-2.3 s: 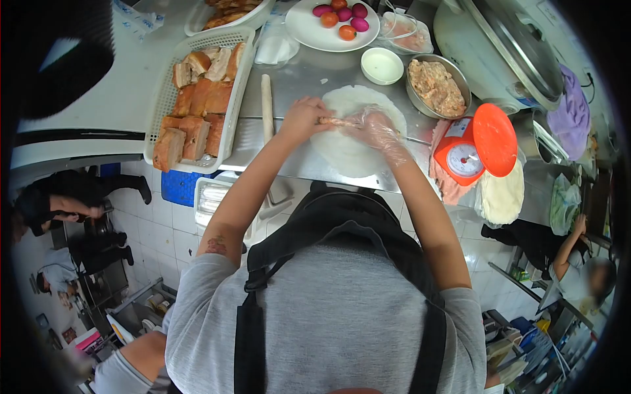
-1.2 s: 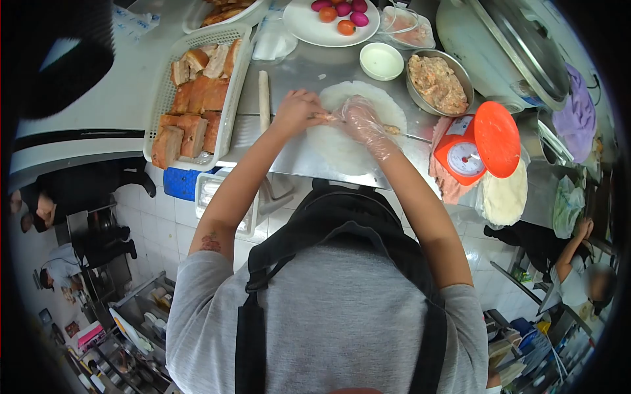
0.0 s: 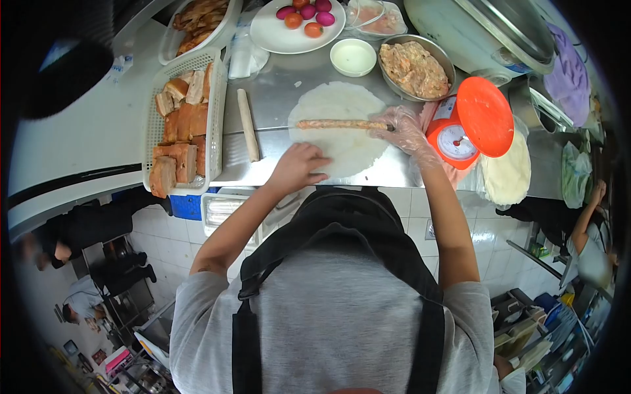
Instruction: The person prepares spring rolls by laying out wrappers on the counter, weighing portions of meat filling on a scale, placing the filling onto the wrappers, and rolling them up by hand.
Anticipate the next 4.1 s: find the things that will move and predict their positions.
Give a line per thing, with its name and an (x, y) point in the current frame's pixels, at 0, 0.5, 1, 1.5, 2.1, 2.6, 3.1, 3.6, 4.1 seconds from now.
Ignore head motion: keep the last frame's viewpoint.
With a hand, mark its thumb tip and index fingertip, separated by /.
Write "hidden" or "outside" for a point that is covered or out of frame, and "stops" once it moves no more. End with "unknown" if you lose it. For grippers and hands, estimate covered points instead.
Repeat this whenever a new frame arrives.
meat-filled spring roll wrapper: (341, 128) (340, 126) (342, 99) (342, 103) (345, 107) (339, 108) (352, 112) (345, 115) (338, 118)
left hand: (323, 174)/(328, 159) (321, 166)/(326, 159) (324, 102)/(325, 82) (303, 111)/(316, 67) (312, 107)/(314, 72) (316, 117)/(318, 72) (313, 104)/(322, 87) (317, 138)/(313, 122) (308, 137)/(310, 122)
right hand: (372, 136)/(373, 121) (368, 156)/(381, 122) (376, 100)/(378, 97) (325, 119)/(320, 106) (305, 135)/(305, 117) (353, 132)/(350, 118) (316, 139)/(315, 118) (369, 140)/(373, 128) (349, 136)/(350, 127)

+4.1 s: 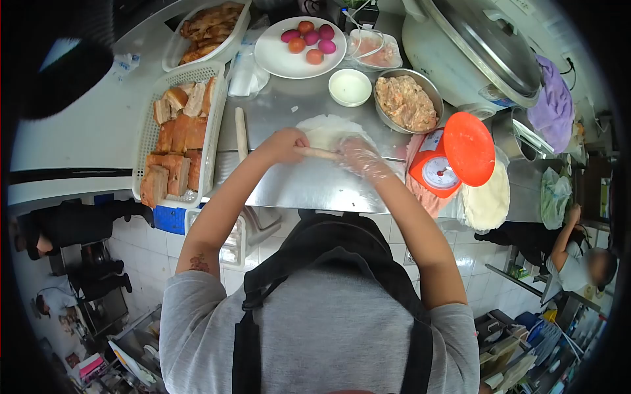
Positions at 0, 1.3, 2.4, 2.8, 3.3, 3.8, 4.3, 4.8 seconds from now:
meat-filled spring roll wrapper: (328, 145) (331, 137) (332, 135) (333, 131) (325, 141) (328, 143) (324, 142) (322, 144)
left hand: (300, 162)/(303, 147) (321, 147)/(326, 136) (328, 145)/(334, 132) (329, 135)/(334, 124) (320, 149)/(326, 133) (319, 151)/(324, 130) (307, 150)/(312, 134) (302, 152)/(308, 139)
right hand: (339, 163)/(341, 155) (352, 150)/(351, 143) (371, 150)/(368, 138) (342, 144)/(337, 129) (330, 150)/(330, 138) (362, 151)/(374, 122) (329, 113)/(340, 82) (324, 160)/(306, 128)

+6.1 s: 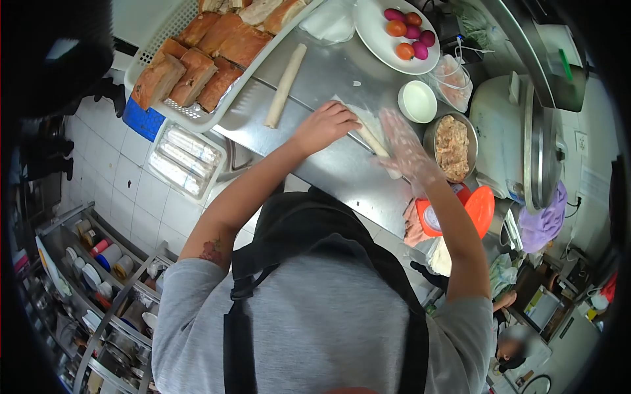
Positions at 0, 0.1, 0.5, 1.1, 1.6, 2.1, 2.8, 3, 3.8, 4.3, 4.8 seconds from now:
meat-filled spring roll wrapper: (369, 137) (369, 136) (371, 140) (373, 141) (374, 131) (378, 128) (383, 129) (383, 123) (400, 130) (446, 146) (440, 154)
left hand: (344, 130)/(359, 125) (345, 131)/(359, 125) (348, 132)/(358, 126) (354, 132)/(364, 125) (359, 124)/(368, 119) (369, 129)/(383, 120) (379, 123)/(404, 109) (376, 128)/(397, 110) (413, 162)/(432, 151) (468, 154)/(454, 155) (456, 169)/(442, 170)
right hand: (373, 158)/(383, 113) (360, 149)/(363, 102) (387, 188)/(388, 144) (385, 181)/(397, 160) (377, 142)/(380, 131) (379, 143)/(387, 133) (382, 138)/(387, 127) (389, 132)/(393, 130) (410, 154)/(418, 145) (430, 177)/(461, 163) (449, 192)/(470, 179)

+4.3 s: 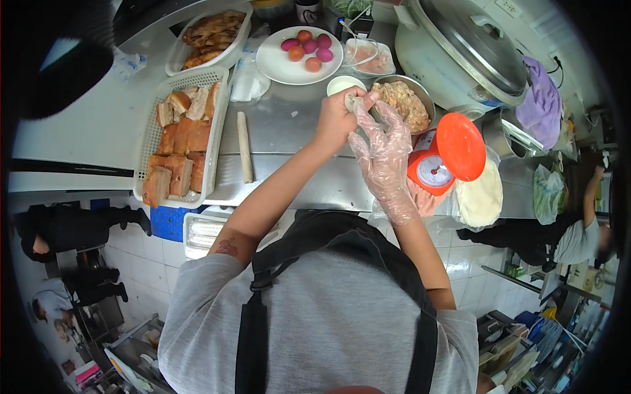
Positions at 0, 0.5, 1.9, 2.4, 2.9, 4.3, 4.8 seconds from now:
meat-filled spring roll wrapper: (348, 106) (354, 117) (321, 148) (319, 156) (311, 156) (318, 154) (278, 144)
left hand: (375, 97)/(370, 108) (376, 116)/(367, 126) (366, 131)/(373, 126) (345, 111)/(339, 123) (280, 114)/(283, 109) (352, 156)/(351, 151) (274, 95)/(268, 110)
right hand: (352, 138)/(361, 107) (363, 136)/(373, 112) (344, 145)/(354, 117) (331, 143)/(339, 90) (333, 176)/(337, 165) (337, 167)/(344, 150) (274, 161)/(279, 146)

